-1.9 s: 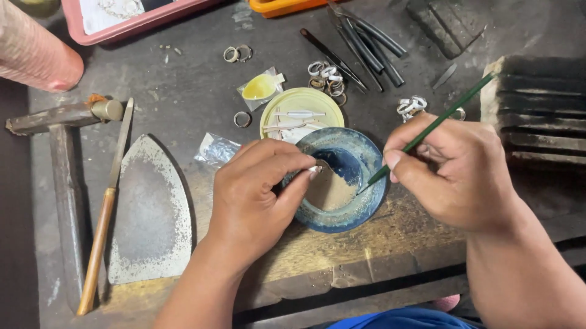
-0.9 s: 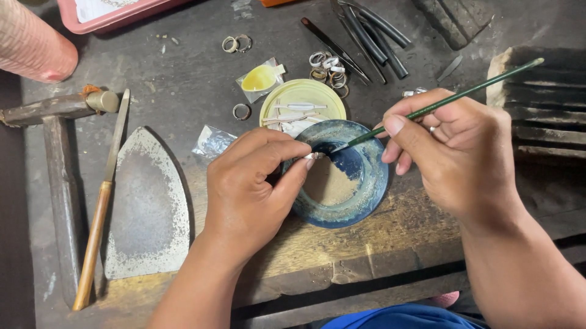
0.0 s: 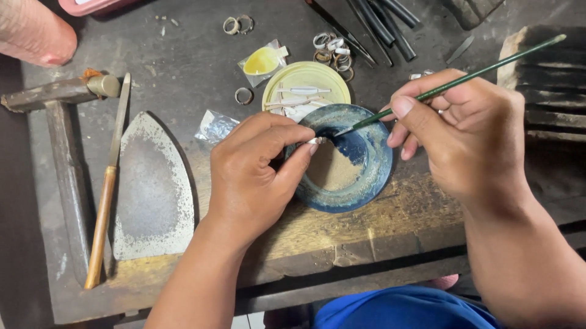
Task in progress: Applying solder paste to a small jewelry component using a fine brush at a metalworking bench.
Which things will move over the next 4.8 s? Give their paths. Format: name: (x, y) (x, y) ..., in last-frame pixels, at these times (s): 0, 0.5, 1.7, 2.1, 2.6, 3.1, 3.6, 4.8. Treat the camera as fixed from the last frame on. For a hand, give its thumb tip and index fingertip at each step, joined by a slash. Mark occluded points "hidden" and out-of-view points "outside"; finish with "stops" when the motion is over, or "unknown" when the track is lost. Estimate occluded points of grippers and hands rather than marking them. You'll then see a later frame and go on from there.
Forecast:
fine green-handled paintbrush: (450, 86) (445, 89) (435, 146) (433, 148) (434, 149) (437, 155) (439, 158) (441, 163)
left hand: (311, 140)/(312, 134) (307, 141)/(310, 138) (304, 137)/(312, 141) (305, 138)/(312, 142) (315, 141)/(311, 147) (316, 141)/(312, 146) (316, 142)/(313, 145) (314, 138)/(316, 140)
right hand: (392, 99)/(395, 106) (391, 101)/(393, 109) (404, 142)/(415, 133) (402, 142)/(401, 148) (405, 141)/(413, 133) (410, 144)/(413, 139) (414, 145)/(411, 142) (416, 151)/(418, 146)

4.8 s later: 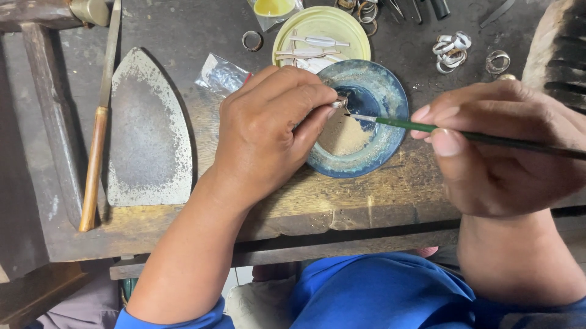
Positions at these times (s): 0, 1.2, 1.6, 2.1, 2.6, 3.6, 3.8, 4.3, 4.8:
fine green-handled paintbrush: (467, 135) (463, 60) (450, 61) (449, 61) (476, 93) (466, 109) (461, 113) (469, 79) (458, 65)
small silver ring: (340, 102) (299, 85) (303, 86) (307, 90) (315, 98) (320, 100) (320, 101) (318, 100) (324, 94)
left hand: (328, 96)/(332, 98) (288, 77)/(298, 70) (292, 77)/(303, 69) (296, 80)/(307, 75) (312, 88)/(317, 81) (315, 93)/(321, 84) (314, 92)/(321, 85) (311, 89)/(321, 76) (314, 91)/(320, 86)
right hand: (442, 120)/(444, 115) (429, 59)/(431, 62) (417, 60)/(422, 63) (418, 59)/(427, 63) (455, 94)/(435, 91) (432, 106)/(430, 95) (435, 114)/(429, 101) (454, 67)/(437, 77) (424, 65)/(421, 69)

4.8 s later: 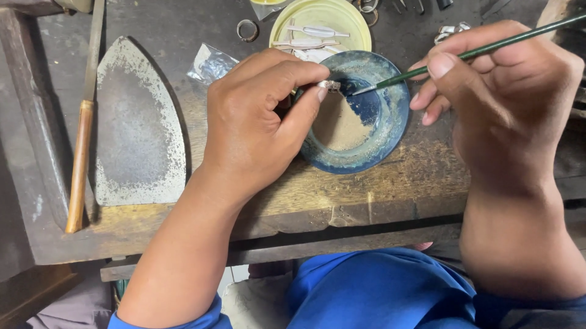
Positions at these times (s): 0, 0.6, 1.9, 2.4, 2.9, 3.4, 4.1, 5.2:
fine green-handled paintbrush: (469, 55) (471, 56) (475, 108) (474, 113) (473, 116) (476, 98) (486, 142) (458, 44)
small silver ring: (330, 86) (330, 86) (335, 91) (336, 91) (339, 89) (336, 92) (327, 93) (316, 85)
left hand: (319, 82)/(326, 77) (318, 81)/(326, 79) (325, 87)/(331, 81) (326, 88)/(331, 82) (327, 91)/(334, 87) (328, 88)/(333, 81) (319, 88)/(329, 76) (306, 78)/(318, 69)
right hand: (433, 55)/(429, 60) (437, 57)/(431, 60) (447, 108)/(450, 91) (449, 113)/(456, 92) (445, 114)/(448, 100) (462, 92)/(440, 99) (508, 149)/(495, 126) (427, 39)/(428, 49)

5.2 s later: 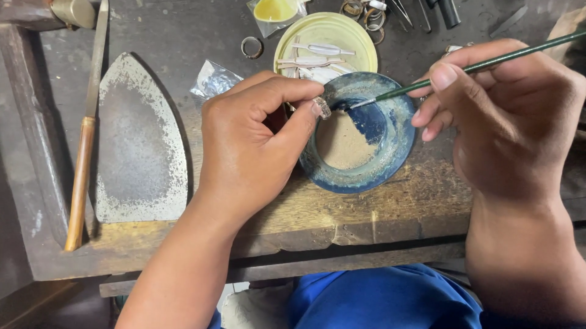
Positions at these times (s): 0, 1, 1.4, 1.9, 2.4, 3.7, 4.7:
fine green-handled paintbrush: (467, 70) (504, 83) (497, 135) (484, 136) (485, 133) (479, 87) (496, 146)
small silver ring: (321, 108) (321, 113) (325, 116) (327, 117) (327, 115) (327, 114) (329, 120)
left hand: (311, 101)/(324, 93) (316, 106)/(326, 99) (317, 109)/(329, 98) (320, 109)/(334, 100) (319, 108)/(331, 97) (319, 107)/(333, 97) (319, 113)/(334, 101)
right hand: (435, 64)/(435, 72) (477, 75)/(465, 86) (471, 134)/(463, 118) (456, 131)/(453, 116) (471, 133)/(461, 119) (448, 89)/(437, 99) (463, 146)/(456, 129)

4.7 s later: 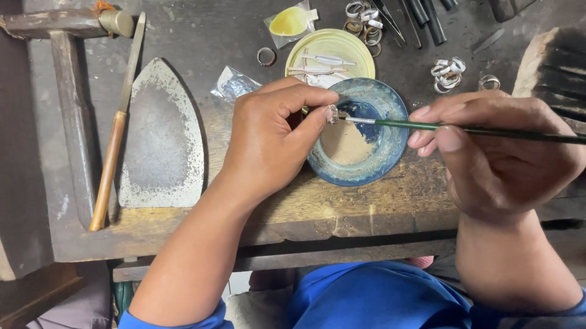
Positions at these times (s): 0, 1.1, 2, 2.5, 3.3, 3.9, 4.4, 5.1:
fine green-handled paintbrush: (467, 130) (458, 132) (455, 136) (455, 136) (468, 108) (460, 92) (457, 90) (469, 98)
right hand: (440, 129)/(437, 119) (436, 129)/(441, 117) (433, 132)/(430, 128) (432, 134)/(434, 124) (423, 109)/(425, 122) (443, 86)/(442, 93) (433, 90)/(432, 98) (449, 91)/(447, 98)

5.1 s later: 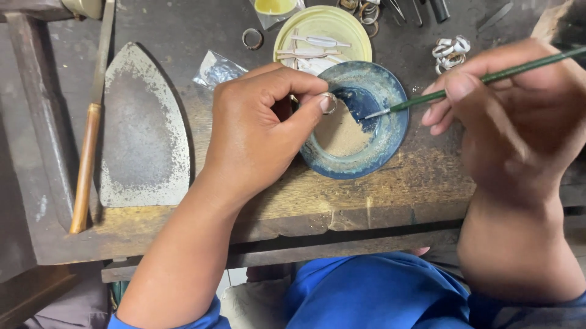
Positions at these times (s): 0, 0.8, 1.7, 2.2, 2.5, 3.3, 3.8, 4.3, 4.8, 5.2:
fine green-handled paintbrush: (476, 82) (470, 120) (468, 123) (465, 123) (472, 71) (468, 75) (471, 118) (467, 116) (466, 122) (465, 123)
right hand: (454, 76)/(451, 84) (440, 113)/(442, 105) (440, 121)/(441, 105) (438, 121)/(445, 107) (443, 72)/(442, 78) (442, 78)/(442, 79) (467, 123)/(447, 111) (458, 118)/(444, 112) (452, 125)/(447, 113) (456, 124)/(444, 115)

